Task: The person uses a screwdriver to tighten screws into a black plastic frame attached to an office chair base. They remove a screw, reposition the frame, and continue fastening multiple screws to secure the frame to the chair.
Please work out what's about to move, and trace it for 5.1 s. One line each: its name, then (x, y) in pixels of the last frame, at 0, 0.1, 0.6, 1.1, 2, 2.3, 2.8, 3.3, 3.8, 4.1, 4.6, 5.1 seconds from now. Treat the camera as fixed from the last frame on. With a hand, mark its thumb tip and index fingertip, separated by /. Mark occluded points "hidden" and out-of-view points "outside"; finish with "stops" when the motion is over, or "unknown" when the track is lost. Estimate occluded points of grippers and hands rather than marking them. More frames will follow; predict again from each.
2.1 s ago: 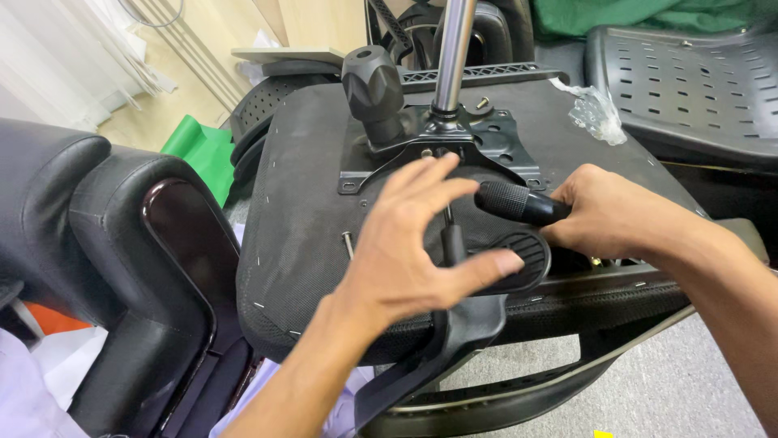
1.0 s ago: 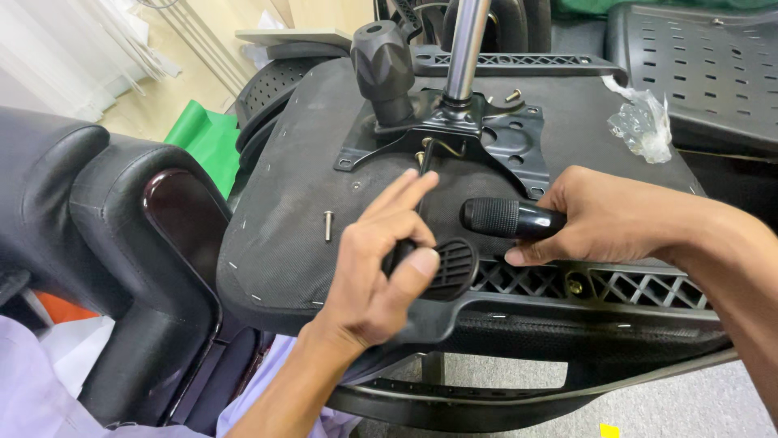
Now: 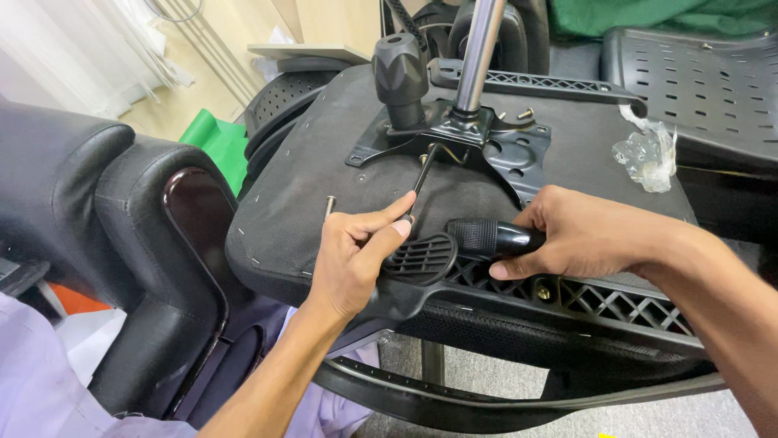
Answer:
black-handled screwdriver: (525, 240) (526, 234) (588, 118) (610, 89) (587, 110) (584, 107) (581, 121) (568, 130) (567, 136) (570, 138) (569, 136) (561, 140)
left hand: (403, 228)/(411, 202) (403, 218)/(412, 195) (512, 169)/(508, 127) (554, 211)/(561, 165) (562, 210)/(565, 204) (554, 209)/(561, 204) (564, 209)/(564, 210) (562, 221)/(564, 223) (561, 230)/(563, 228) (563, 236)/(559, 228) (550, 230)/(559, 224) (552, 237)/(555, 235)
right hand: (492, 279)/(527, 278) (493, 273)/(530, 274) (555, 118)/(563, 125) (589, 125)/(571, 77) (559, 148)/(560, 127) (571, 142)/(560, 127) (570, 155)/(567, 142) (559, 169)/(554, 157) (556, 184)/(554, 167) (553, 187)/(558, 165) (548, 182)/(553, 161) (539, 196)/(547, 157)

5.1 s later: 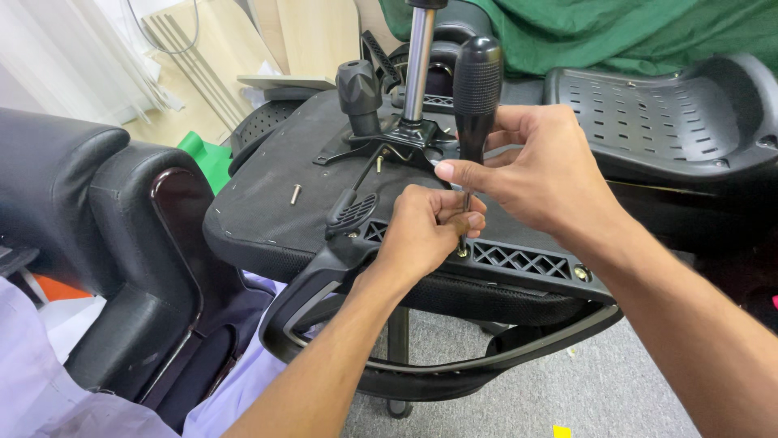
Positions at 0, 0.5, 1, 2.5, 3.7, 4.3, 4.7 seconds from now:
black-handled screwdriver: (473, 136) (473, 136) (477, 136) (485, 136) (456, 131) (479, 132) (468, 136)
left hand: (477, 218)/(481, 217) (478, 220)/(481, 217) (481, 223)/(478, 217) (480, 212)/(488, 195) (476, 202)/(474, 201) (474, 203)/(466, 218) (479, 204)/(481, 198)
right hand: (450, 173)/(458, 146) (452, 173)/(473, 166) (456, 167)/(458, 152) (453, 169)/(472, 165) (454, 169)/(437, 158) (448, 159)/(453, 157) (461, 173)/(443, 152)

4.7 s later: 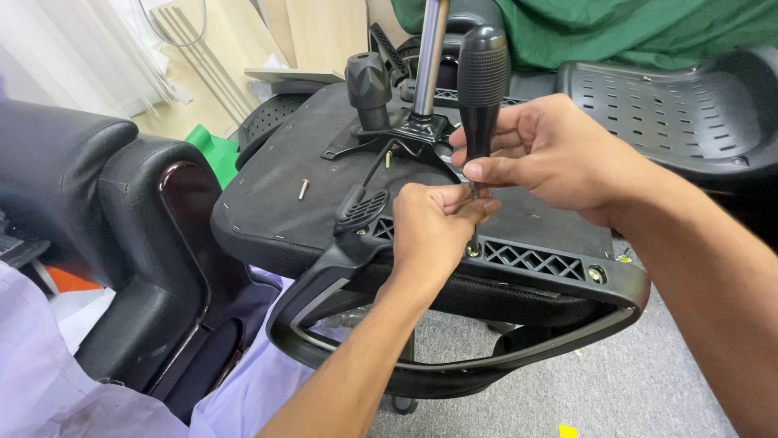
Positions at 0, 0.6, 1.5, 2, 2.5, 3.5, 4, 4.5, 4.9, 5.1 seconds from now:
black-handled screwdriver: (479, 131) (495, 134) (489, 127) (484, 128) (489, 129) (481, 136) (458, 150) (485, 132) (474, 131) (473, 131)
left hand: (490, 202)/(492, 195) (473, 210)/(486, 206) (492, 194)/(493, 199) (490, 193)/(494, 181) (488, 207)/(500, 201) stops
right hand: (472, 170)/(454, 148) (459, 160)/(479, 156) (460, 160)/(469, 150) (481, 165)/(455, 142) (459, 165)/(466, 150) (449, 162)/(465, 166) (457, 184)/(434, 168) (454, 158)/(467, 153) (460, 162)/(445, 140) (467, 162)/(446, 145)

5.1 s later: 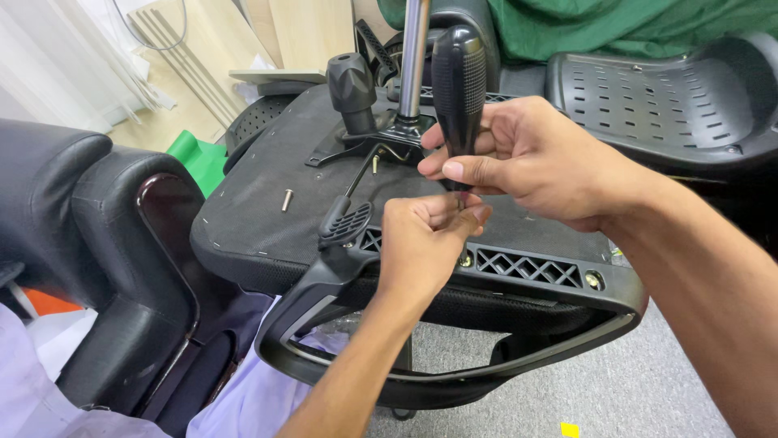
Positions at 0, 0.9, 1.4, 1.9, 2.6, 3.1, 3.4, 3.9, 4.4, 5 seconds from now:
black-handled screwdriver: (459, 134) (470, 135) (485, 130) (484, 129) (484, 124) (472, 130) (467, 127) (450, 127) (441, 132) (447, 133)
left hand: (483, 210)/(482, 211) (484, 208)/(481, 195) (470, 204)/(460, 225) (483, 210)/(491, 213) (472, 213)/(469, 228) (486, 219)/(486, 221) (476, 214)/(487, 218) (481, 207)/(481, 208) (481, 201)/(485, 204) (475, 209)/(477, 206)
right hand: (453, 168)/(432, 149) (450, 172)/(428, 152) (436, 153)/(463, 123) (417, 142)/(470, 154) (409, 157)/(461, 119) (413, 136)/(472, 155) (427, 144)/(441, 136) (447, 145)/(429, 141) (429, 162)/(437, 150) (453, 156)/(426, 150)

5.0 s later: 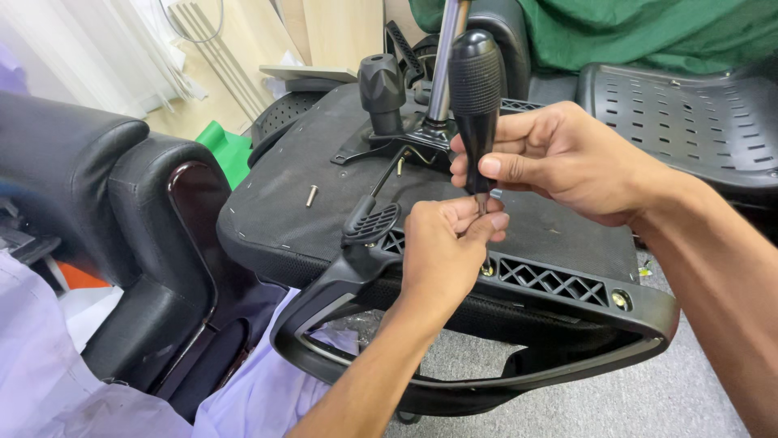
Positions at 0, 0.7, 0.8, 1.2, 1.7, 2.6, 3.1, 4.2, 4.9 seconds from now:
black-handled screwdriver: (478, 140) (479, 139) (479, 138) (488, 124) (504, 133) stops
left hand: (501, 218)/(503, 215) (509, 214)/(509, 213) (507, 215)/(506, 213) (509, 204)/(507, 198) (510, 213)/(512, 207) (507, 219)/(511, 212) (508, 212)/(509, 201) (509, 217)/(513, 211) (509, 218)/(508, 199)
right hand: (483, 164)/(456, 156) (467, 174)/(465, 173) (473, 175)/(462, 167) (481, 157)/(464, 148) (482, 169)/(475, 150) (491, 180)/(487, 156) (507, 171)/(472, 136) (467, 175)/(485, 155) (498, 177)/(471, 149)

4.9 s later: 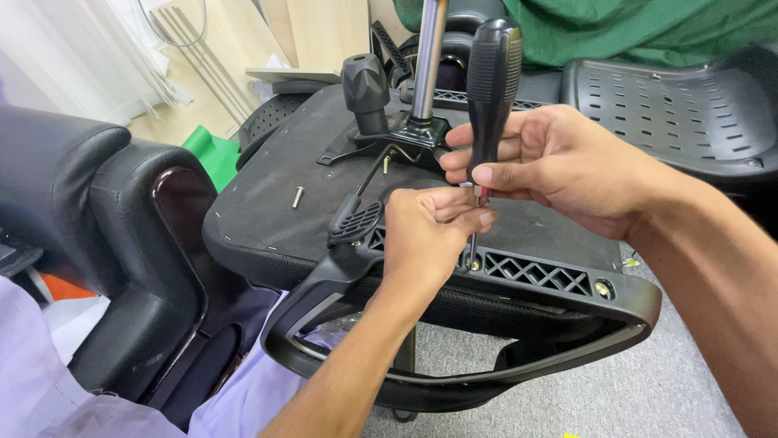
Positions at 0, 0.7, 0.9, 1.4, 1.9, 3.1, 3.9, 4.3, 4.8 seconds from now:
black-handled screwdriver: (486, 134) (484, 131) (488, 132) (501, 131) (519, 127) (512, 128) (481, 134) (498, 131) (486, 128)
left hand: (493, 213)/(493, 194) (499, 213)/(493, 205) (505, 213)/(500, 196) (496, 206)/(499, 203) (480, 240)/(487, 205) (481, 237)/(487, 218) (487, 217)/(494, 211) (485, 216)/(484, 218) (490, 203)/(497, 193)
right hand: (479, 173)/(454, 145) (482, 169)/(457, 143) (478, 168)/(452, 140) (468, 167)/(469, 139) (488, 151)/(492, 128) (481, 156)/(482, 130) (468, 166)/(457, 137) (468, 156)/(477, 148) (469, 161)/(451, 130)

